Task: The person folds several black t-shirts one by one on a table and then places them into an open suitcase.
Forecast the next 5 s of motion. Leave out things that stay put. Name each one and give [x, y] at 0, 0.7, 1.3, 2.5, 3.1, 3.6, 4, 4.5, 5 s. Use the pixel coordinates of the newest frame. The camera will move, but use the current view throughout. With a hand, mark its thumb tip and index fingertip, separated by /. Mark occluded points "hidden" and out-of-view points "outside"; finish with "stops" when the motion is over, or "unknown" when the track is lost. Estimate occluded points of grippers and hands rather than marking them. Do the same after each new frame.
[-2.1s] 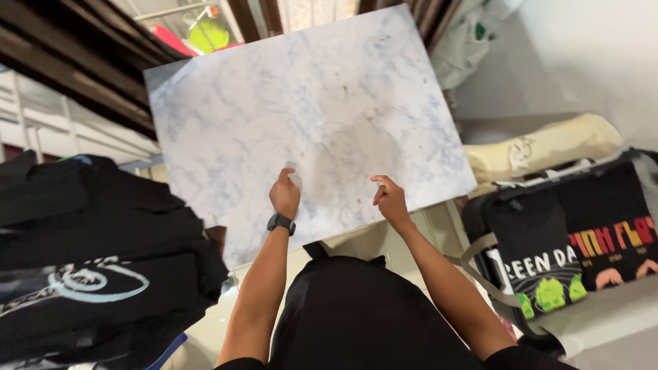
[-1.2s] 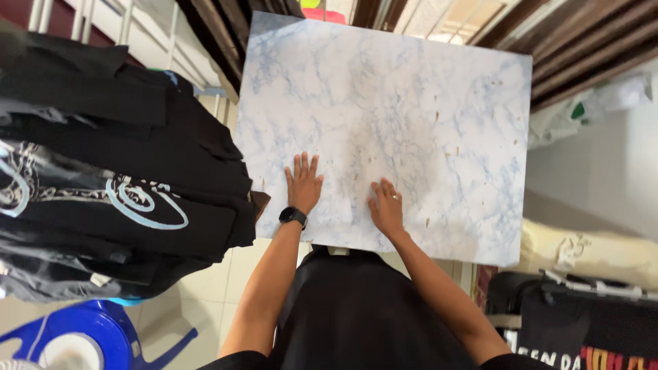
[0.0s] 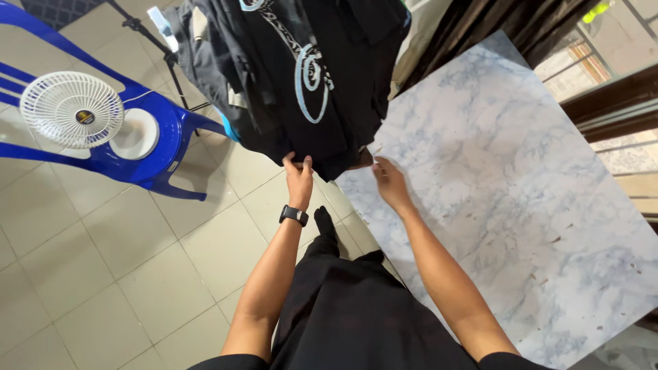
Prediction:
black Adele t-shirt with blue script and sheet music print: [300, 60] [328, 75] [357, 92] [530, 197] [518, 200] [507, 196] [506, 194] [520, 186] outside
left hand: [308, 158]/[295, 153] [356, 183]/[348, 191] [320, 134]/[321, 127] [483, 239]/[475, 234] [483, 180]/[474, 165] [471, 166]/[460, 166] [462, 138]/[461, 138] [527, 85]/[526, 83] outside
right hand: [374, 167]/[376, 157] [357, 148]/[358, 141] [413, 165]/[406, 155] [605, 310]/[587, 288] [501, 251]/[506, 249] [480, 269]/[486, 269] [511, 272]/[499, 268] [588, 236]/[585, 223] outside

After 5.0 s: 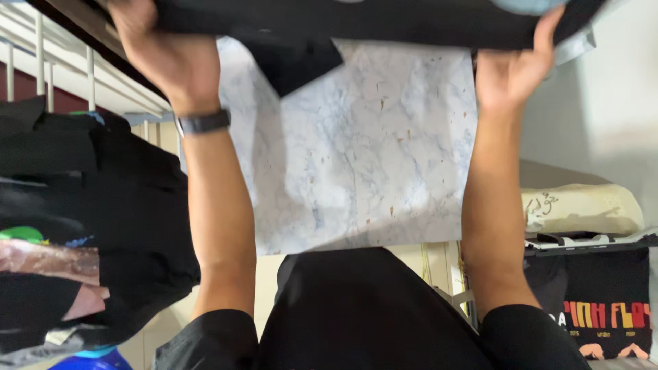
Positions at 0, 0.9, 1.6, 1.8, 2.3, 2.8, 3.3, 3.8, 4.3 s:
black Adele t-shirt with blue script and sheet music print: [344, 23] [338, 128] [344, 126] [345, 122] [340, 126] [342, 168] [335, 160] [344, 197] [337, 116]
left hand: [162, 40]/[155, 34] [250, 177]/[235, 176] [265, 197]/[280, 171] [271, 189]/[280, 174] [278, 187]/[279, 180] [274, 171]/[275, 172] [278, 162]/[272, 151] [290, 188]/[287, 182] [230, 133]/[214, 128]
right hand: [553, 21]/[536, 4] [435, 157]/[453, 148] [430, 170]/[427, 153] [426, 156]/[426, 147] [425, 161]/[425, 153] [438, 159]/[435, 153] [401, 158]/[407, 149] [427, 176]/[426, 166] [439, 118]/[458, 104]

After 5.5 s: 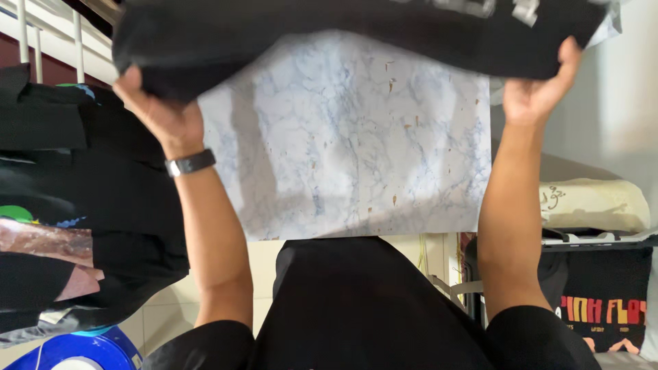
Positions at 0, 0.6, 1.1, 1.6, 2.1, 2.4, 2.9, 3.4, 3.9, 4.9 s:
black Adele t-shirt with blue script and sheet music print: [350, 16] [344, 96] [342, 110] [350, 113] [347, 125] [348, 124] [350, 138] [351, 137] [349, 152] [352, 150]
left hand: [135, 75]/[146, 57] [245, 199]/[238, 201] [242, 220]/[232, 220] [245, 162]/[227, 153] [233, 181]/[216, 180] [241, 175]/[220, 165] [249, 164]/[225, 151] [242, 164]/[215, 149] [238, 184]/[212, 169] [256, 129]/[245, 112]
right hand: [565, 46]/[560, 24] [459, 155]/[459, 154] [465, 167]/[471, 174] [467, 162]/[483, 158] [473, 164]/[486, 165] [463, 157]/[481, 149] [459, 152]/[481, 144] [467, 159]/[478, 157] [472, 174]/[487, 169] [432, 140]/[451, 131]

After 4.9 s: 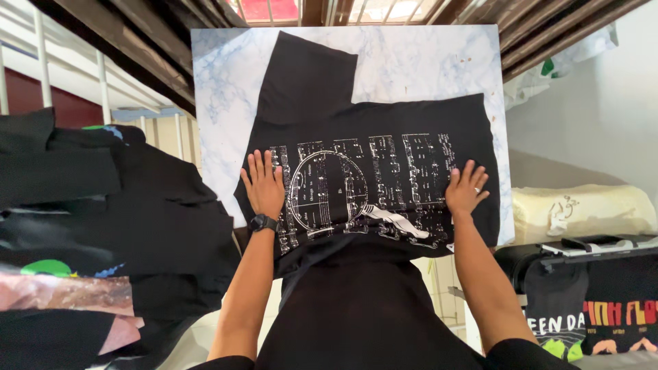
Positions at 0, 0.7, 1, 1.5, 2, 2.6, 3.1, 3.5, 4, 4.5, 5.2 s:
black Adele t-shirt with blue script and sheet music print: [365, 175] [365, 175] [365, 175] [365, 175] [365, 175] [364, 170] [378, 162] [374, 190] stops
left hand: [280, 168]/[267, 152] [354, 164]/[349, 144] [338, 143]/[330, 125] [314, 99]/[303, 82] [316, 59]/[299, 43] [295, 39]/[285, 33] [298, 46]/[291, 32] [292, 205]/[300, 200] [285, 178]/[268, 176] [284, 192]/[272, 196] [291, 204]/[276, 206]
right hand: [453, 169]/[471, 160] [376, 162]/[377, 141] [424, 131]/[429, 111] [468, 96]/[478, 79] [465, 89]/[476, 73] [470, 88]/[476, 80] [496, 83]/[500, 74] [497, 165]/[501, 158] [499, 175]/[503, 178] [487, 175]/[489, 171] [481, 176]/[486, 169]

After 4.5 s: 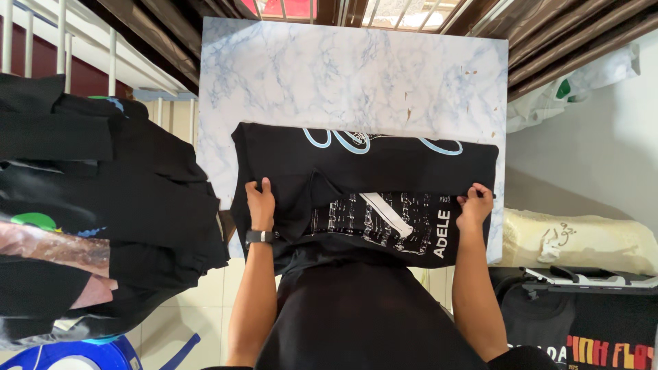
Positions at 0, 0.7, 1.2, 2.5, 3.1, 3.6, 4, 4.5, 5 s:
left hand: [267, 179]/[257, 182] [272, 192]/[260, 192] [266, 190]/[256, 182] [240, 123]/[234, 125] [332, 158]/[329, 137] stops
right hand: [472, 186]/[474, 182] [466, 186]/[472, 180] [477, 193]/[502, 190] [391, 167]/[403, 150] [334, 165]/[337, 143] [380, 156]/[386, 137] [450, 156]/[458, 139] [460, 157]/[477, 145] [467, 177]/[482, 163]

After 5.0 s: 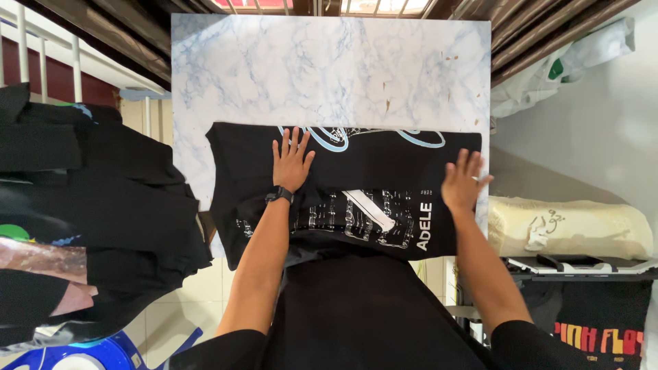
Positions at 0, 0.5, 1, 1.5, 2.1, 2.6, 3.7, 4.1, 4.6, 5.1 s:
left hand: [312, 154]/[306, 132] [310, 154]/[303, 133] [316, 158]/[312, 136] [251, 130]/[241, 110] [245, 135]/[237, 116] [300, 145]/[295, 125] [297, 145]/[292, 125] [288, 165]/[286, 150] [249, 232]/[243, 233] [266, 235]/[262, 231]
right hand: [449, 166]/[464, 150] [386, 158]/[399, 140] [334, 168]/[340, 148] [332, 166]/[337, 145] [335, 164]/[341, 144] [311, 155]/[311, 135] [467, 153]/[483, 141] [459, 171]/[480, 159] [328, 199]/[328, 185] [314, 207]/[311, 198]

